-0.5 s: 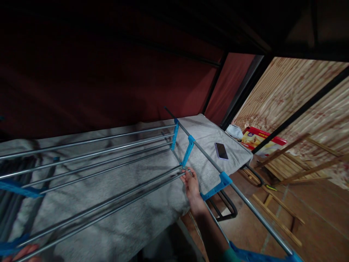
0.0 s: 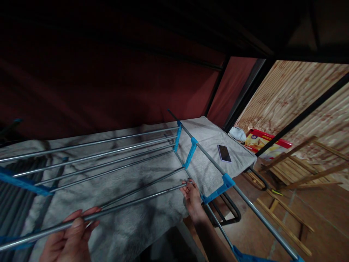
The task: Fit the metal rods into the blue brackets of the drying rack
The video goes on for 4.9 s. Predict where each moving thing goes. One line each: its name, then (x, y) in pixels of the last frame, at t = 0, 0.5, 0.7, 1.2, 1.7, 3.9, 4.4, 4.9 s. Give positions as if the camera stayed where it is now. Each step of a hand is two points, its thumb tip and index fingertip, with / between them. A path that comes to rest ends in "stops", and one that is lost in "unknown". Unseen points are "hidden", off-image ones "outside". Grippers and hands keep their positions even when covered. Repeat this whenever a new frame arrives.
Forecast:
long silver metal rod: (117, 207) (114, 187) (116, 179) (145, 178) (129, 196) (136, 207) (149, 204) (146, 203)
left hand: (83, 216)/(88, 222) (135, 189)/(133, 180) (143, 190)/(143, 184) (123, 209)/(124, 200) (98, 225)/(107, 212) unknown
right hand: (187, 182)/(190, 182) (168, 193)/(169, 195) (160, 196)/(159, 203) (164, 190)/(163, 190) (174, 175)/(174, 172) (193, 174)/(193, 174) (199, 178)/(198, 176) (192, 180)/(191, 174)

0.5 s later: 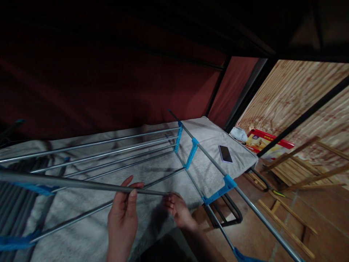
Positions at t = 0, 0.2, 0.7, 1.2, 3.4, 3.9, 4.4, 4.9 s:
long silver metal rod: (115, 188) (117, 180) (146, 179) (130, 196) (137, 208) (150, 205) (147, 204) (143, 206)
left hand: (136, 190)/(133, 180) (143, 191)/(144, 184) (124, 210)/(125, 201) (98, 226)/(107, 212) unknown
right hand: (169, 193)/(170, 195) (161, 197)/(160, 203) (165, 191)/(163, 191) (175, 176)/(175, 173) (194, 174)/(194, 174) (200, 179)/(199, 176) (193, 180)/(192, 175) unknown

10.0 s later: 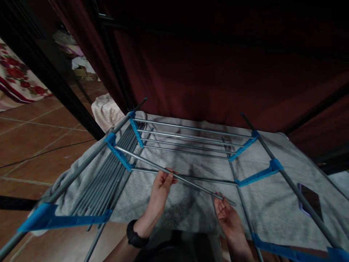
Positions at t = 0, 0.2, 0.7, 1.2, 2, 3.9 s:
long silver metal rod: (184, 180) (175, 172) (199, 175) (177, 185) (174, 186) (186, 187)
left hand: (175, 173)/(173, 173) (185, 177)/(187, 175) (183, 183)/(190, 179) (169, 188)/(175, 184) (166, 186)/(174, 184) (150, 183)/(155, 182)
right hand: (222, 199)/(223, 198) (206, 198)/(207, 196) (205, 197)/(205, 194) (219, 192)/(220, 190) (231, 191)/(232, 191) (234, 196)/(235, 194)

